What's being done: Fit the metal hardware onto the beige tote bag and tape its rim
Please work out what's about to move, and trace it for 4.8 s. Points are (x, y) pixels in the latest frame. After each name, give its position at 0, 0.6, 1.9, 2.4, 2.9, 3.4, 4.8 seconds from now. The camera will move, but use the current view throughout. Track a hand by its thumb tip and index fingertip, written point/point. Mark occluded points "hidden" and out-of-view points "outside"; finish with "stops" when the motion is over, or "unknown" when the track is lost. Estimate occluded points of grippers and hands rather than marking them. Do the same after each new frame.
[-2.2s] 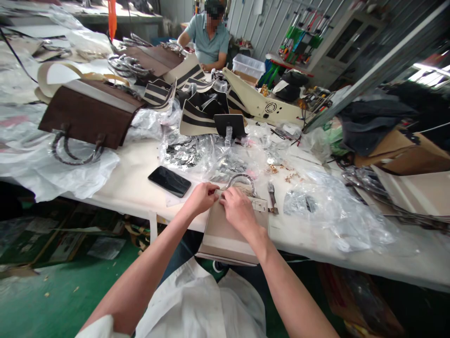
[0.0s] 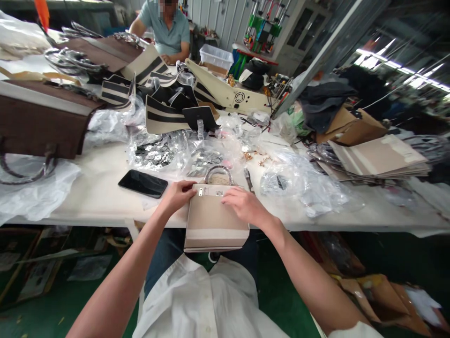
left hand: (197, 191)/(198, 185) (199, 191)/(197, 184) (232, 193)/(237, 185) stops
right hand: (230, 200)/(222, 205) (228, 199)/(223, 204) (241, 196)/(237, 194) stops

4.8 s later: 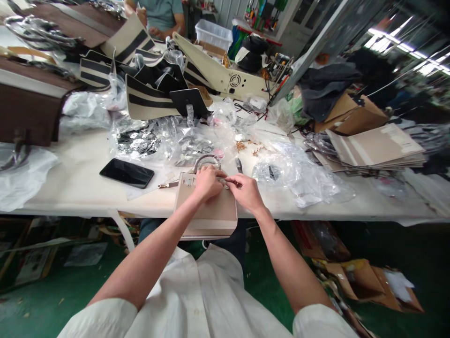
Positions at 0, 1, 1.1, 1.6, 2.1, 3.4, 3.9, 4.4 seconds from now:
dark metal hand tool: (239, 166) (239, 166) (239, 166) (242, 172) (258, 176) (235, 175) (241, 178) (231, 175)
right hand: (228, 183)/(224, 182) (229, 183)/(223, 181) (232, 182)/(225, 179) (235, 167)/(238, 162) (253, 163)/(255, 165) (232, 158)/(231, 178) (246, 147)/(247, 172) (228, 140)/(235, 159)

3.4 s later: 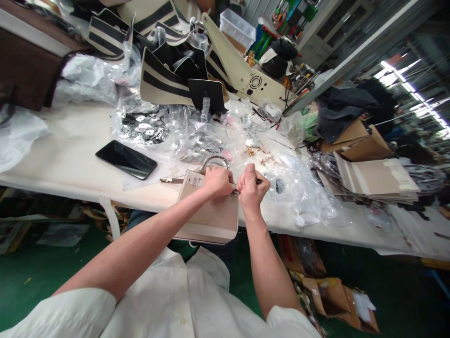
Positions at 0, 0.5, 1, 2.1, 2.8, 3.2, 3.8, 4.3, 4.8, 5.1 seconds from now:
dark metal hand tool: (249, 185) (255, 191) (240, 182) (247, 186) (245, 184) (251, 189) (251, 187) (259, 185) (220, 172) (206, 165)
left hand: (229, 188)/(230, 185) (227, 188)/(231, 185) (226, 188)/(231, 184) (225, 189)/(232, 185) (227, 188)/(231, 184) (227, 188)/(232, 184) (225, 186)/(232, 184) (161, 161)/(159, 157) (190, 179)/(193, 172) (187, 180)/(192, 174)
right hand: (252, 167)/(243, 186) (270, 159)/(262, 184) (244, 145)/(247, 166) (262, 151)/(257, 177) (256, 158)/(250, 181) (265, 162)/(255, 186) (253, 163)/(247, 186) (274, 160)/(259, 180) (223, 151)/(212, 177) (208, 147)/(203, 174)

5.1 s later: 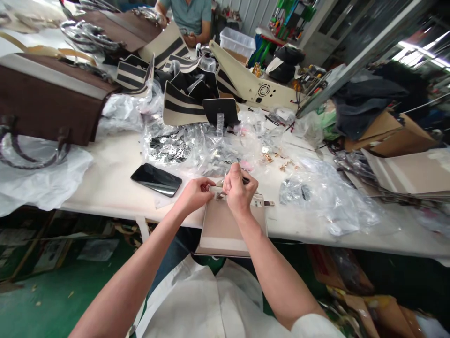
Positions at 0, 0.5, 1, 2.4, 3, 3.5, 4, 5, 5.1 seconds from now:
beige tote bag: (231, 223) (228, 224) (227, 225) (221, 235) (221, 232) (224, 233) (227, 232) (242, 229) (241, 229)
dark metal hand tool: (236, 182) (234, 184) (231, 186) (233, 187) (226, 176) (237, 184) (233, 181) (278, 187) (278, 187)
right hand: (236, 165)/(231, 189) (229, 165)/(226, 188) (226, 164)/(228, 187) (230, 165)/(229, 189) (227, 143)/(232, 169) (234, 163)/(230, 187) (244, 152)/(239, 176) (266, 206)/(267, 196) (262, 210)/(264, 199)

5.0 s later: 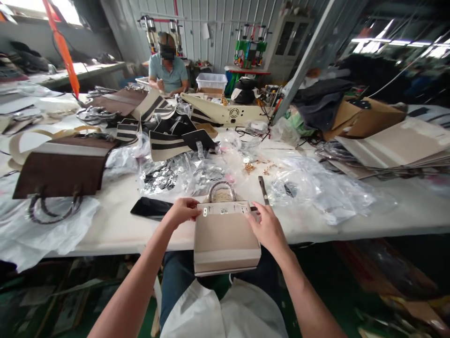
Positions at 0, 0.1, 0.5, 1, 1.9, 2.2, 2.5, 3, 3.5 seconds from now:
long strip of tape: (145, 259) (145, 259) (145, 259) (147, 291) (144, 283) (144, 282) (122, 322) (186, 252) (204, 236)
left hand: (204, 212)/(202, 209) (205, 212)/(202, 208) (203, 215)/(205, 210) (138, 247)/(139, 247) (133, 264)/(144, 264) (133, 269)/(143, 269) (124, 271)/(131, 283) (197, 246)/(190, 263) (215, 228)/(205, 243)
right hand: (248, 211)/(250, 202) (247, 216)/(249, 206) (247, 210)/(249, 202) (248, 217)/(249, 208) (220, 235)/(217, 231) (220, 237)/(216, 234) (218, 238)/(214, 236) (211, 237)/(210, 232) (232, 215)/(230, 216)

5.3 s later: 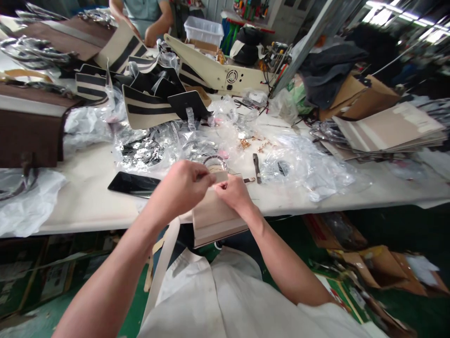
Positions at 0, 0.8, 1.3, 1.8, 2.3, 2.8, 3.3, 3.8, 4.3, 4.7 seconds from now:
beige tote bag: hidden (220, 216) (220, 216) (220, 216) (220, 216) (219, 216) (220, 215) (222, 209) (223, 203) (226, 216)
long strip of tape: (174, 230) (191, 218) (208, 221) (204, 217) (200, 204) (200, 204) (200, 205) (197, 207) (192, 211) (213, 210)
left hand: (213, 179)/(204, 192) (204, 214)/(200, 224) (223, 229)/(215, 207) (210, 216)/(214, 228) (203, 206)/(208, 213) stops

